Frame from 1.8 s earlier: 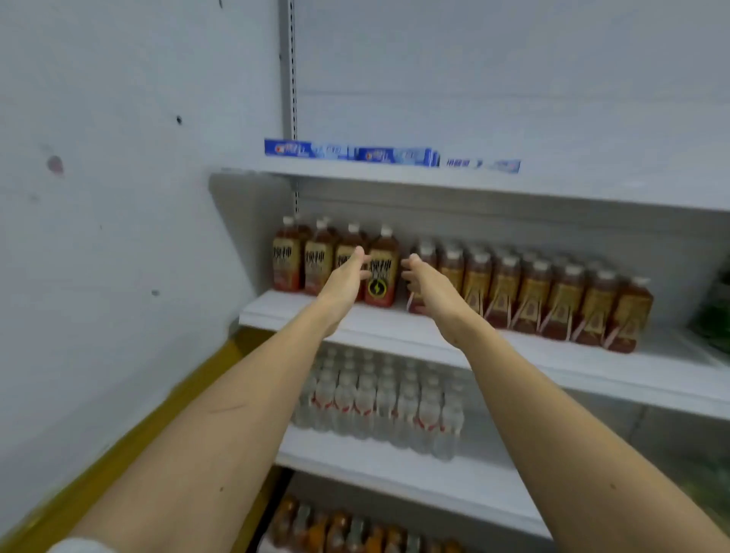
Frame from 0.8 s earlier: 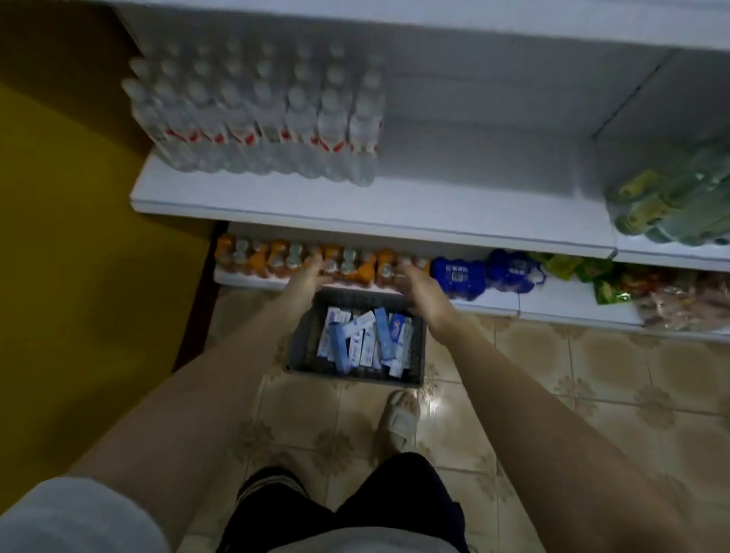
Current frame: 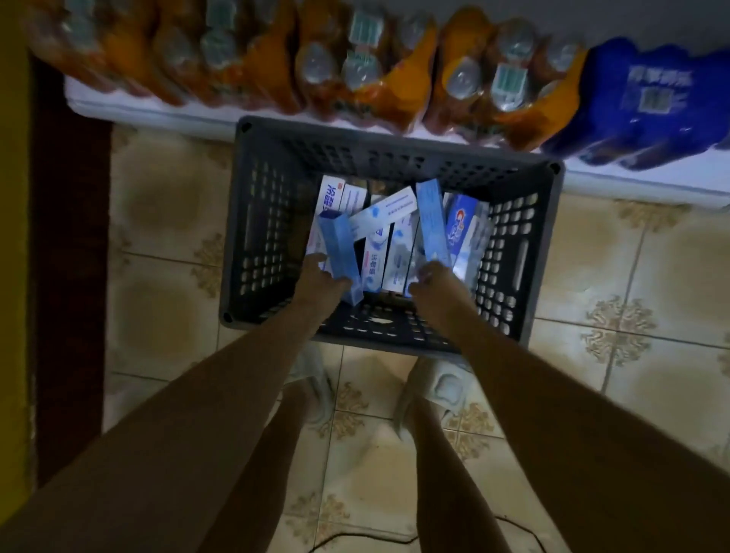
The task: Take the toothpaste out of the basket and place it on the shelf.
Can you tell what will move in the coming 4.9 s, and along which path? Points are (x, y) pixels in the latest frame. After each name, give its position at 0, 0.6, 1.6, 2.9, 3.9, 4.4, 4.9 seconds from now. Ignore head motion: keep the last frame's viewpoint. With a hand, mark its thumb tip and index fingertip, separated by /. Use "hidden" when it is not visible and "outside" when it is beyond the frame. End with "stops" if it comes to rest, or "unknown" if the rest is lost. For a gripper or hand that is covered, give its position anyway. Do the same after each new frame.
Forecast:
blue Crest toothpaste box: (341, 257) (337, 253) (311, 226) hidden hidden hidden hidden
blue Crest toothpaste box: (432, 226) (434, 225) (457, 224) hidden hidden hidden hidden
left hand: (350, 283)/(326, 260) (354, 255)/(320, 239) (297, 173)/(345, 209) unknown
right hand: (411, 280)/(417, 273) (423, 239)/(448, 218) (462, 168)/(406, 231) unknown

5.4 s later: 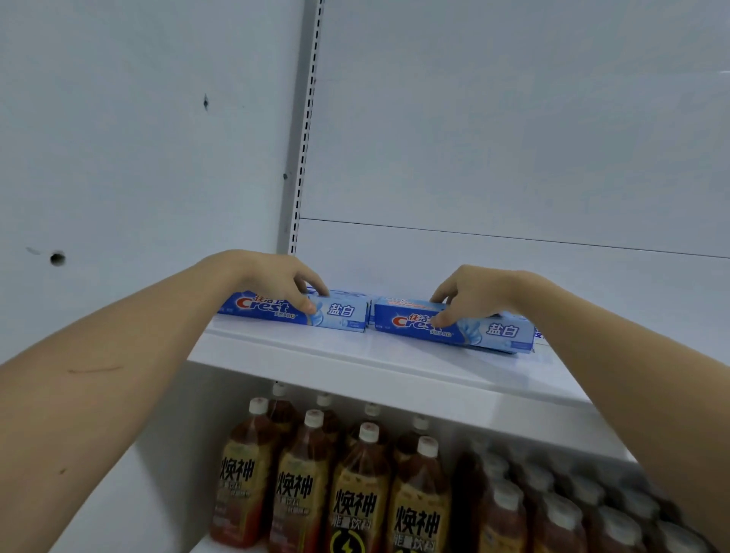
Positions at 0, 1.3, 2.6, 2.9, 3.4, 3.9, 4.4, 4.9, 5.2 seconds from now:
blue Crest toothpaste box: (294, 307) (317, 333) stops
blue Crest toothpaste box: (453, 325) (438, 323) stops
left hand: (315, 308)/(327, 297) (454, 344)/(417, 341) outside unknown
right hand: (431, 321)/(430, 313) (604, 351)/(543, 338) unknown

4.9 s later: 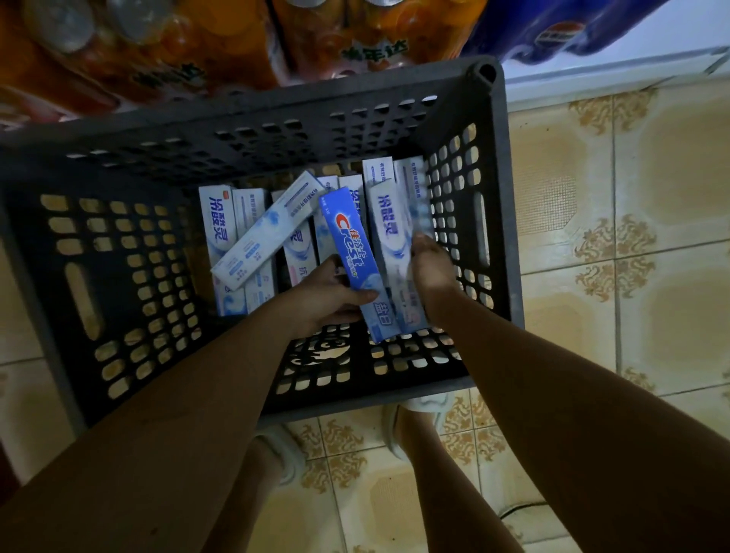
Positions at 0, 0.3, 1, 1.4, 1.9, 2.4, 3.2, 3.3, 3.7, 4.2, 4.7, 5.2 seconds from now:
blue Crest toothpaste box: (358, 265) (335, 254) hidden hidden hidden hidden hidden hidden hidden hidden hidden hidden
left hand: (374, 295)/(362, 262) (356, 288)/(343, 251) unknown
right hand: (413, 234)/(397, 252) (397, 228)/(374, 252) unknown

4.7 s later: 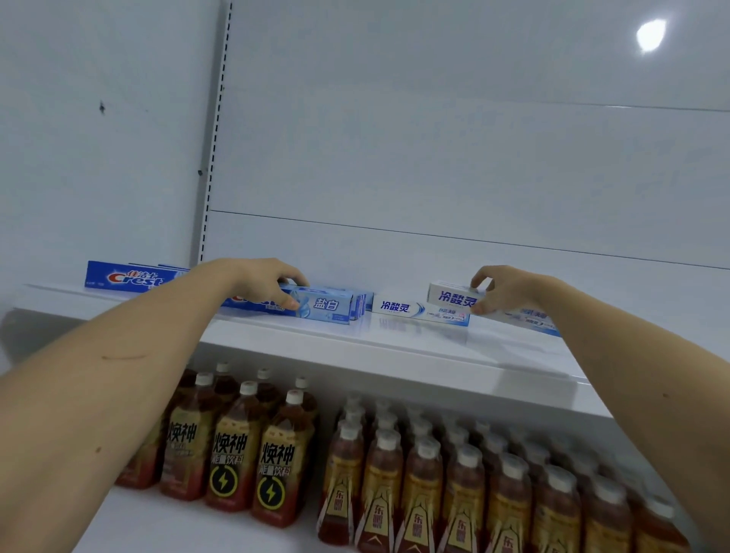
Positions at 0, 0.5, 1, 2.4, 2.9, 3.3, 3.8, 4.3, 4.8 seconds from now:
white Lengsuanling toothpaste box: (496, 308) (520, 323) (534, 324) (551, 338) stops
left hand: (297, 304)/(307, 291) (357, 287)/(354, 283) (413, 277)/(405, 275) outside/(336, 518) outside outside outside outside outside
right hand: (471, 309)/(471, 288) (520, 326)/(505, 308) (537, 328)/(518, 313) outside/(393, 530) outside outside unknown

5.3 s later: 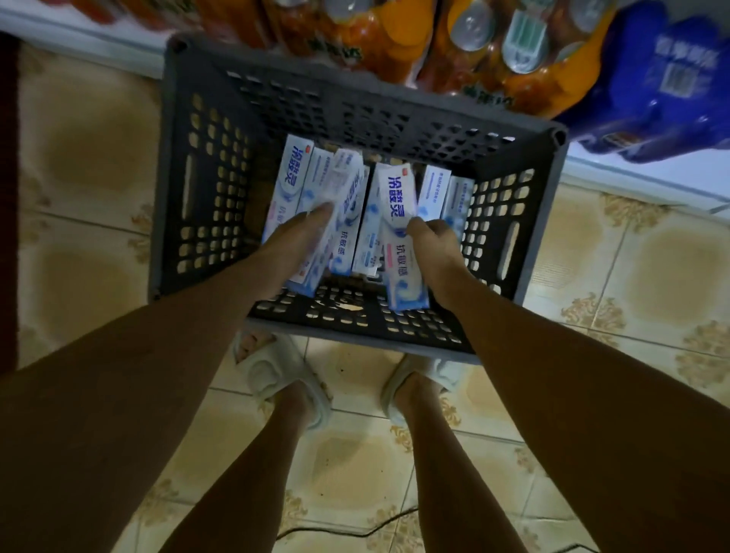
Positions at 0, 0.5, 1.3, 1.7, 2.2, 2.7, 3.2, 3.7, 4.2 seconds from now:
white Lengsuanling toothpaste box: (401, 236) (428, 243) hidden hidden hidden hidden hidden hidden hidden
left hand: (336, 209)/(337, 209) (339, 260)/(342, 219) unknown
right hand: (408, 220)/(409, 230) (443, 211)/(439, 228) unknown

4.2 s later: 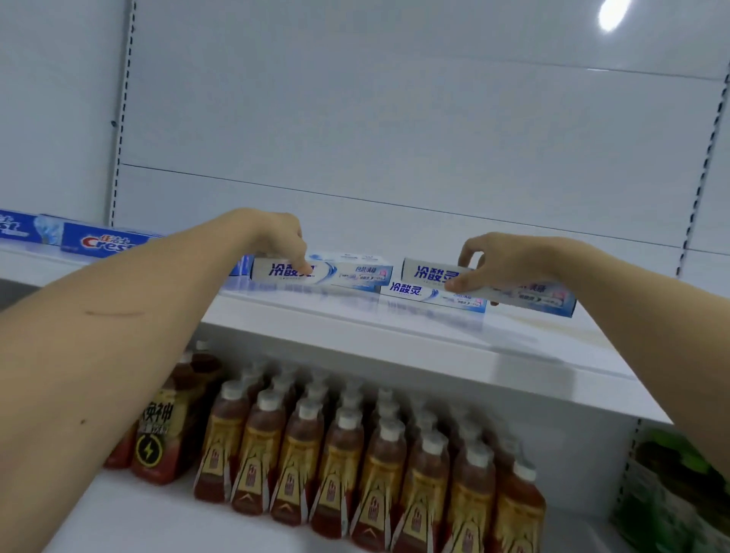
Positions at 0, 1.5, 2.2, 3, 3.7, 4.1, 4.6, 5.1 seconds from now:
white Lengsuanling toothpaste box: (488, 286) (459, 303) (459, 303) hidden hidden hidden hidden hidden
left hand: (311, 272)/(293, 260) (308, 209)/(295, 218) (169, 411)/(209, 408) outside outside outside outside outside
right hand: (442, 288)/(460, 275) (384, 224)/(393, 231) (310, 415)/(293, 417) outside outside outside outside outside

